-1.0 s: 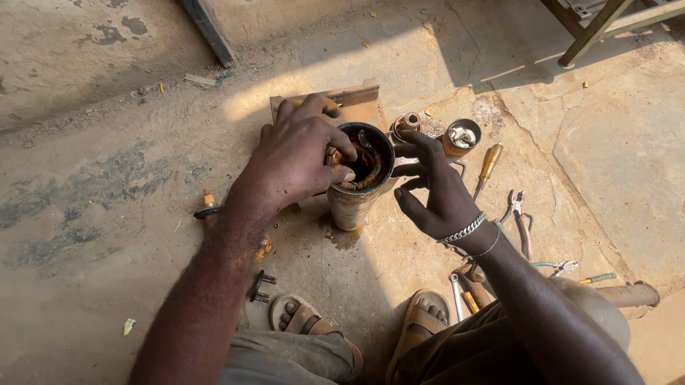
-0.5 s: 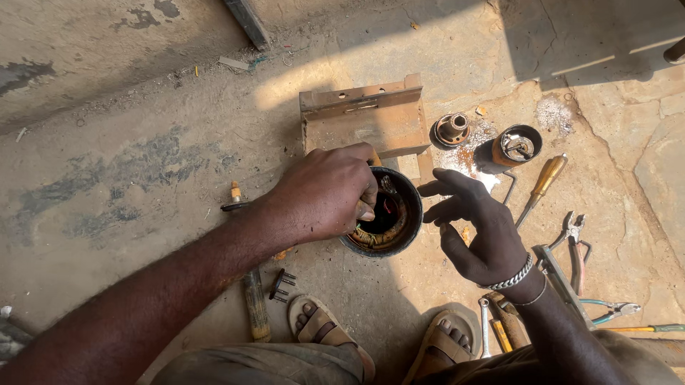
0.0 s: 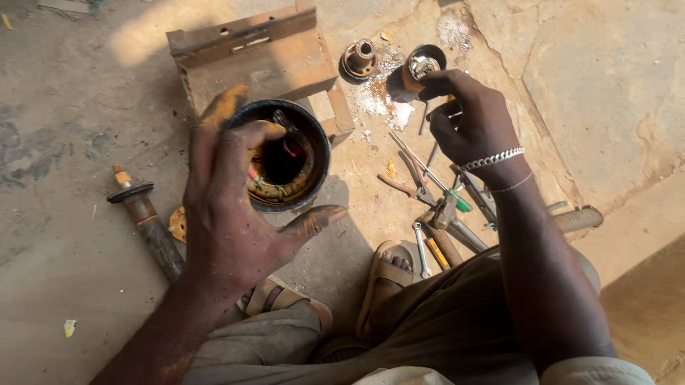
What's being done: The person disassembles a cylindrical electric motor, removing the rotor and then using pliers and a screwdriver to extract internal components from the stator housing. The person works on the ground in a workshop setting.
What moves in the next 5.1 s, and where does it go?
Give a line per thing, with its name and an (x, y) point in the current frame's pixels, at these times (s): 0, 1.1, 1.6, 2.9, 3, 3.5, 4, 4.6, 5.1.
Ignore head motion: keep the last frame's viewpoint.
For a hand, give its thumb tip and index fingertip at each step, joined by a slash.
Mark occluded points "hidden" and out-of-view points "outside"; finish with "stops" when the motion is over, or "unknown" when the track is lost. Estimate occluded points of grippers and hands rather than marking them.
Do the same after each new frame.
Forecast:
cylindrical motor stator housing: (275, 157) (279, 166) (320, 169) (292, 181) (285, 198) (279, 221) (279, 221) (279, 221) (283, 195)
teal-handled cutting pliers: hidden (527, 207) (537, 187) (440, 133) (428, 200) (384, 287) (361, 297) (349, 220) (393, 157)
left hand: (338, 213)/(272, 140) (331, 185)/(258, 131) (353, 207)/(248, 124) (328, 201)/(263, 100) (322, 214)/(254, 108) (364, 289)/(360, 265) (357, 134)/(354, 86) (273, 101)/(270, 61) (340, 213)/(273, 91)
right hand: (442, 114)/(428, 84) (495, 189)/(530, 201) (517, 184)/(537, 196) (455, 149)/(449, 113) (447, 207)/(436, 163) (406, 272)/(392, 241) (367, 270)/(364, 221) (387, 148)/(420, 77) (369, 160)/(379, 142)

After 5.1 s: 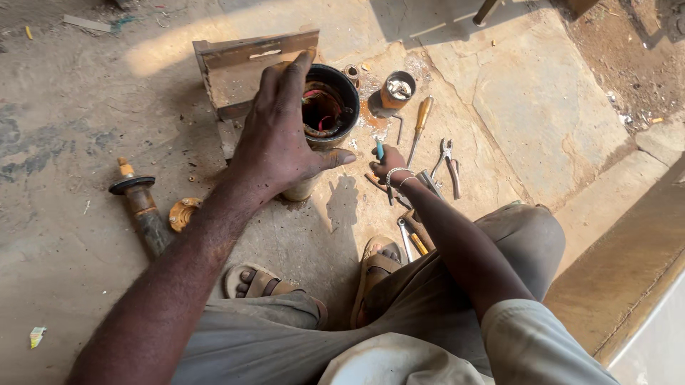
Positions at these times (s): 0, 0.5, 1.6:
cylindrical motor stator housing: (319, 120) (312, 113) (314, 136)
teal-handled cutting pliers: (380, 153) (376, 173) (376, 173)
red-handled combination pliers: (447, 164) (447, 158) (507, 19)
left hand: (350, 165)/(307, 55) (322, 174)/(279, 73) (333, 156)/(302, 61)
right hand: (359, 158)/(366, 144) (426, 183)/(447, 168) (479, 91)/(472, 74)

